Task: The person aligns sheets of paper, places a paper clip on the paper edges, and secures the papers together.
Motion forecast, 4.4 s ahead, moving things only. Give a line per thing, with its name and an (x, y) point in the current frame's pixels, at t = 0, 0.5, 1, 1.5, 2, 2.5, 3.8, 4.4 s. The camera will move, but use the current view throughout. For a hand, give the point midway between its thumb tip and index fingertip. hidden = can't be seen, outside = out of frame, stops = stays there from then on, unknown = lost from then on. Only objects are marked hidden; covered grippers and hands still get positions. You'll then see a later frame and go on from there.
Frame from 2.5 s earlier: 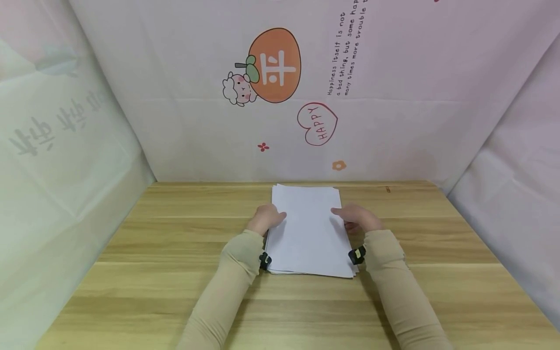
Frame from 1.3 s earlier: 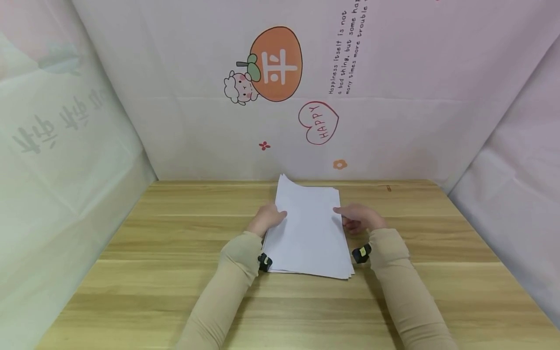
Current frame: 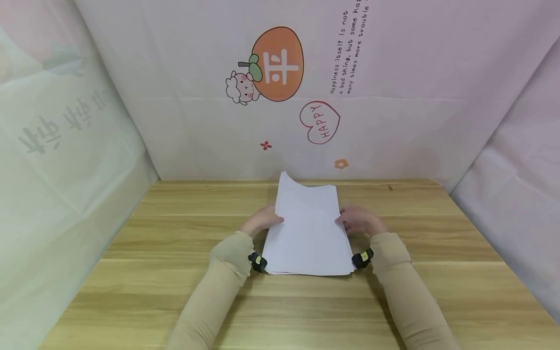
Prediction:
stack of white paper sheets: (309, 227) (308, 227) (307, 226) (307, 222) (307, 217) (307, 213) (308, 204) (309, 201)
left hand: (286, 215) (281, 219) (281, 219) (282, 215) (280, 212) (279, 209) (281, 203) (281, 200)
right hand: (340, 220) (342, 219) (342, 219) (343, 218) (344, 214) (343, 210) (348, 199) (348, 194)

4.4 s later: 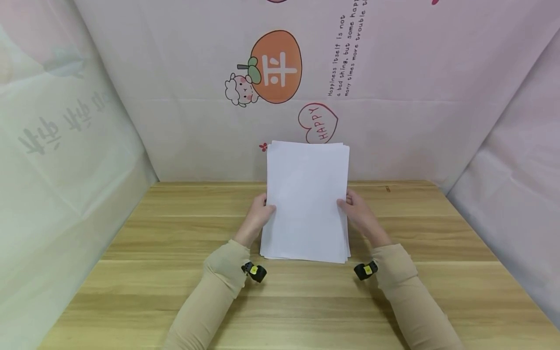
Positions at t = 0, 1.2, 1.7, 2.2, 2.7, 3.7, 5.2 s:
stack of white paper sheets: (307, 202) (307, 194) (308, 190) stops
right hand: (346, 195) (345, 187) (346, 185) (347, 183) (348, 182) (347, 183) (344, 186)

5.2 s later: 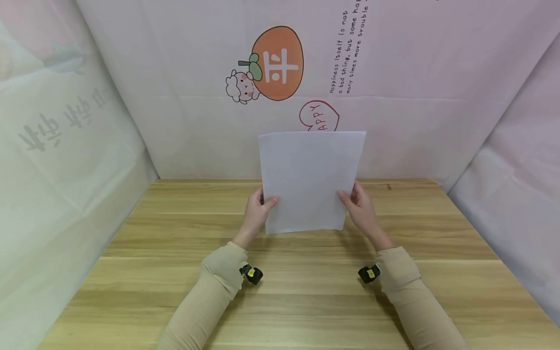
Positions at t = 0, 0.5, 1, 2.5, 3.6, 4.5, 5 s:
left hand: (283, 191) (282, 192) (284, 193) (285, 193) (281, 203) stops
right hand: (345, 184) (344, 185) (342, 186) (342, 185) (338, 204) (338, 209) (338, 210)

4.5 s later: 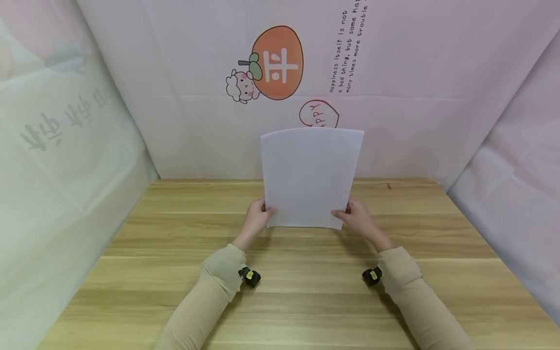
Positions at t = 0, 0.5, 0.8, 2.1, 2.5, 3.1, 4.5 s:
left hand: (281, 204) (281, 204) (281, 202) (273, 184) (272, 184) (273, 183) (273, 165)
right hand: (338, 208) (338, 209) (336, 202) (342, 176) (342, 175) (343, 173) (351, 156)

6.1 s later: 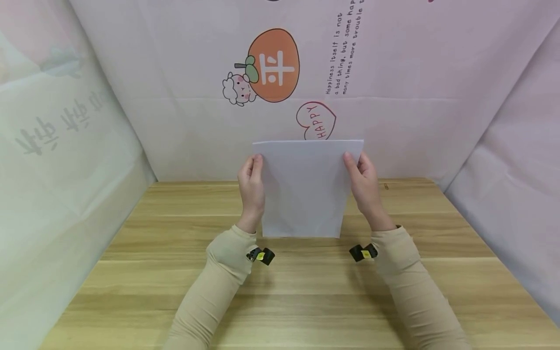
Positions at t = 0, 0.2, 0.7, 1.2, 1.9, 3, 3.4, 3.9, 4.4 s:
left hand: (266, 163) (267, 162) (267, 160) (264, 159) (264, 155) (265, 147) (266, 150) (260, 152) (261, 150)

